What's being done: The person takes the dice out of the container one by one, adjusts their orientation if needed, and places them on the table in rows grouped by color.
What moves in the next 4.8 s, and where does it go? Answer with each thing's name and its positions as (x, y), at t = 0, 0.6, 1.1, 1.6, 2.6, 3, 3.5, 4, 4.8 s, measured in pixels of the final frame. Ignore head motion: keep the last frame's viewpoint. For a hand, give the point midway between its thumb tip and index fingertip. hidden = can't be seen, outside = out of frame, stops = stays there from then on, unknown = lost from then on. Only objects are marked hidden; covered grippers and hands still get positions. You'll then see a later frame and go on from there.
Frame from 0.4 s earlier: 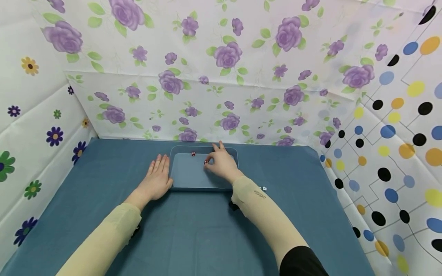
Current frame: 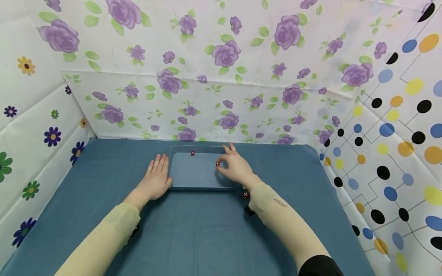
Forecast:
red die with white pips: (218, 165) (239, 174) (255, 182) (263, 190) (261, 196) stops
right hand: (214, 167) (235, 175) (251, 184) (258, 191) (257, 195) (257, 196) (258, 194) (248, 186) (207, 165)

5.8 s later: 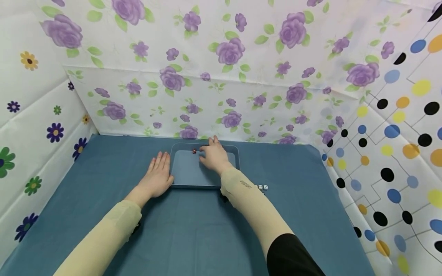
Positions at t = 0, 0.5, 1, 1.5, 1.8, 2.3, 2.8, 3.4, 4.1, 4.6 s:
red die with white pips: (194, 151) (194, 151) (196, 153) (195, 154) (194, 154) (199, 157) (213, 160) (242, 172) (267, 188) (268, 194)
right hand: (198, 153) (193, 152) (194, 153) (193, 157) (194, 158) (198, 158) (210, 162) (238, 174) (263, 189) (264, 195)

